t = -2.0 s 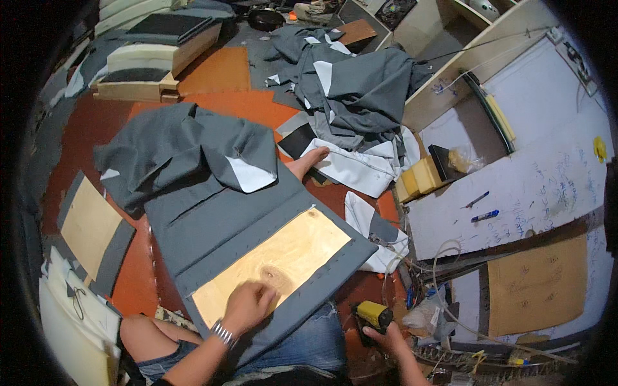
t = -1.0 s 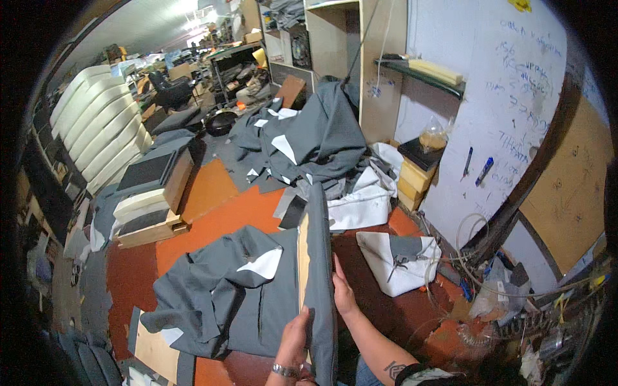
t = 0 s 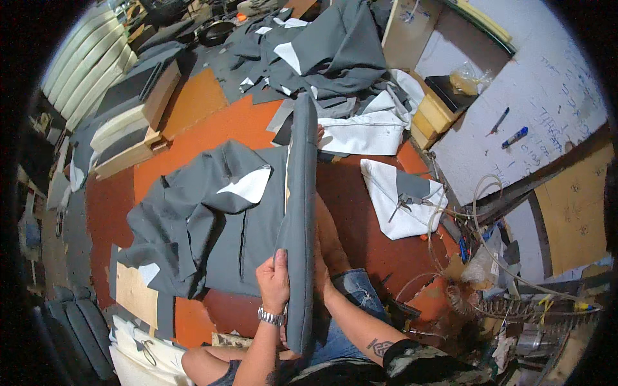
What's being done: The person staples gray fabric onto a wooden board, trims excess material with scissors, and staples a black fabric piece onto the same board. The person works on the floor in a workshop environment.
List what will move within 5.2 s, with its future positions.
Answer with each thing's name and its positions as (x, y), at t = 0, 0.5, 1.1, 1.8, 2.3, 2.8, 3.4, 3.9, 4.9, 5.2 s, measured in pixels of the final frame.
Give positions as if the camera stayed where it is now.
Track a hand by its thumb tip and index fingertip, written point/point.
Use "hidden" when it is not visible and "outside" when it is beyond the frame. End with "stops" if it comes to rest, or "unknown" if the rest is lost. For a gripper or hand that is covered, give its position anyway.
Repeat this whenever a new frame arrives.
wooden board with gray fabric cover: (297, 214) (298, 213) (309, 213) (302, 222) (304, 219) (311, 210) (307, 208) (306, 207) (308, 212) (309, 216)
yellow pneumatic staple gun: (401, 317) (402, 313) (403, 311) (334, 262) (354, 272) (392, 295) (406, 299) (406, 299) (388, 293) (366, 235)
left hand: (280, 251)/(283, 273) (290, 249)/(293, 269) (316, 247)/(311, 267) (334, 245)/(331, 262) (332, 246)/(332, 260) (331, 226)/(324, 242) (304, 226)/(300, 227) (303, 228)/(296, 241) (321, 231)/(318, 239) (338, 232)/(336, 239)
right hand: (315, 238)/(305, 229) (318, 245)/(319, 212) (380, 321)/(383, 312) (355, 278)/(367, 253) (370, 287)/(376, 263) (376, 291)/(389, 268) (303, 270)/(335, 227) (311, 222)/(346, 188) (391, 300)/(396, 293) (381, 258)/(385, 244)

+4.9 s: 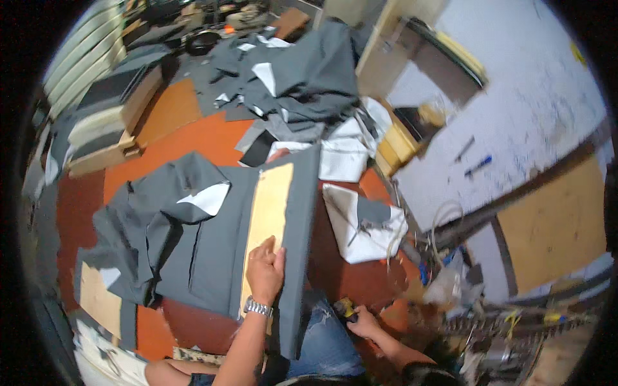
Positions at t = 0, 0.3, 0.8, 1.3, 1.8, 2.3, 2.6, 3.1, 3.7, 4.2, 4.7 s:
wooden board with gray fabric cover: (268, 230) (270, 234) (270, 239) (266, 242) (254, 240) (251, 239) (263, 245) (260, 248) stops
yellow pneumatic staple gun: (348, 312) (322, 253) (279, 267) (365, 302) (363, 315) (361, 324) (361, 313) (276, 311) (277, 323) (264, 337) (306, 330)
left hand: (281, 249)/(278, 257) (297, 250)/(295, 257) (302, 258)/(299, 251) (289, 297)/(284, 302) (251, 294)/(251, 293) (253, 294)/(252, 291) (280, 294)/(274, 298) (287, 295)/(283, 301) (286, 301)/(280, 304) (282, 308)/(277, 308) (270, 309)/(266, 306)
right hand: (351, 319)/(355, 312) (338, 277)/(342, 264) (313, 280)/(329, 259) (364, 306)/(369, 296) (342, 309)/(345, 299) (345, 321)/(351, 312) (359, 318)/(361, 309) (301, 318)/(306, 304) (300, 329)/(309, 315) (286, 343)/(301, 328) (315, 339)/(317, 323)

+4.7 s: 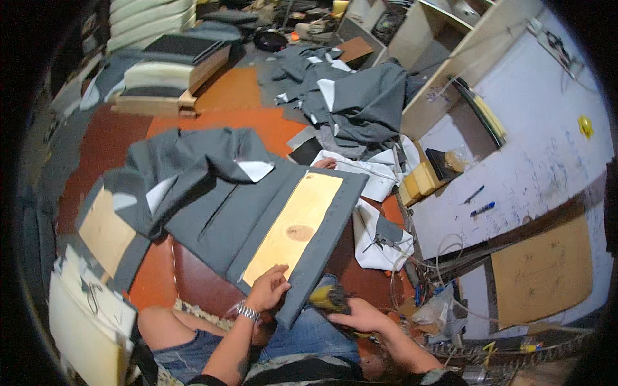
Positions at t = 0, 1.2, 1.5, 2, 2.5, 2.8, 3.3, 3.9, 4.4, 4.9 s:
wooden board with gray fabric cover: (295, 227) (280, 210) (277, 212) (289, 228) (293, 230) (291, 229) stops
yellow pneumatic staple gun: (331, 300) hidden hidden hidden hidden (366, 300) (293, 291) (350, 181) (333, 187) (313, 235)
left hand: (288, 287)/(284, 284) (252, 262)/(248, 267) (253, 264)/(250, 268) (246, 279)/(247, 282) (289, 301)/(268, 292) (289, 297)/(276, 292) (290, 295)/(285, 296) (324, 310)/(309, 280) (320, 313)/(303, 282) (315, 311)/(297, 282)
right hand: (328, 318)/(329, 306) (287, 217)/(318, 196) (330, 231)/(350, 230) (337, 268)/(341, 265) (347, 337)/(354, 335) (361, 309)/(369, 304) (305, 309)/(304, 298) (362, 194)/(371, 194) (346, 202)/(360, 201) (324, 253)/(338, 246)

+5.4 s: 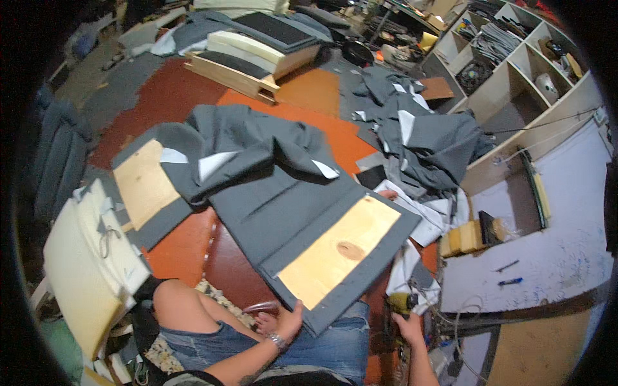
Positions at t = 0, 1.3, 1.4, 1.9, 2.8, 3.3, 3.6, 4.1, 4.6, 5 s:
wooden board with gray fabric cover: (340, 248) (268, 276) stops
yellow pneumatic staple gun: (403, 305) hidden hidden (370, 347) stops
black fabric sheet: hidden outside (169, 381) hidden (266, 299) (245, 310) (252, 308) (291, 295) (289, 300) (275, 319)
left hand: (302, 302)/(285, 300) (142, 319)/(143, 314) (137, 343)/(137, 346) unknown
right hand: (392, 315)/(395, 312) (324, 318)/(313, 321) (321, 327)/(312, 336) (414, 302)/(414, 242) (367, 306)/(380, 272) (345, 334)/(354, 313) (334, 324)/(336, 313) (384, 307)/(391, 305) (354, 347)/(347, 340) (385, 310)/(388, 306)

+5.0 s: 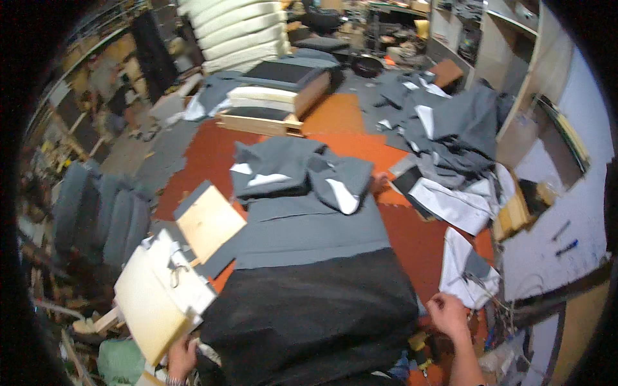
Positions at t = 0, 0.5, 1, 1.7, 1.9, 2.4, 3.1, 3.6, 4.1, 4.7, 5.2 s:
black fabric sheet: (314, 318) (306, 305) (316, 300) (309, 303) (307, 306) (320, 316) (312, 302) (306, 296) (319, 303) stops
left hand: (200, 345)/(194, 343) (218, 294)/(217, 308) (224, 311)/(219, 320) (209, 341)/(211, 347) (204, 333)/(209, 342) (219, 280)/(215, 294) (226, 267)/(222, 269) (230, 267)/(225, 262) (227, 275)/(225, 269) (219, 273)/(214, 279) (220, 271)/(214, 280)
right hand: (429, 306)/(433, 301) (410, 294)/(416, 293) (424, 300)/(427, 306) (430, 330)/(423, 332) (437, 307)/(434, 316) (408, 248)/(405, 265) (399, 254)/(400, 246) (404, 262)/(401, 255) (394, 260)/(390, 255) (400, 262)/(400, 265) (390, 256)/(396, 263)

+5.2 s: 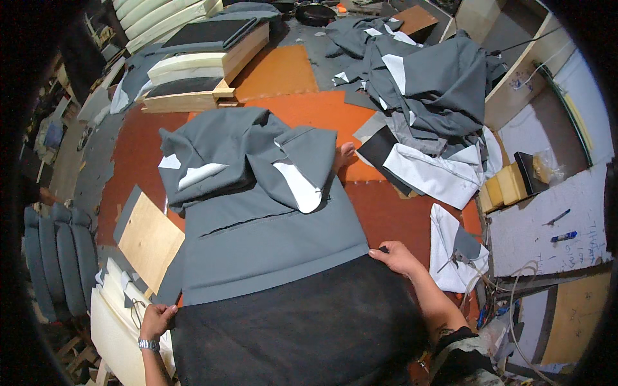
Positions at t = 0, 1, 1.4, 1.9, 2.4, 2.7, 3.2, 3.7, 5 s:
yellow pneumatic staple gun: hidden hidden hidden (411, 248) (323, 256) (322, 259) (312, 257) (270, 270) (401, 378)
black fabric sheet: (299, 330) (292, 335) (280, 331) (292, 337) stops
left hand: (175, 308)/(173, 320) (341, 303)/(315, 274) (344, 297)/(319, 267) (343, 302)/(318, 271) unknown
right hand: (370, 253)/(377, 258) (406, 327)/(407, 330) (411, 321)/(414, 325) (410, 261)/(412, 242) (336, 271)/(342, 260) (336, 271)/(351, 260) (324, 271)/(344, 259) (290, 279)/(309, 267) (421, 337)/(424, 332)

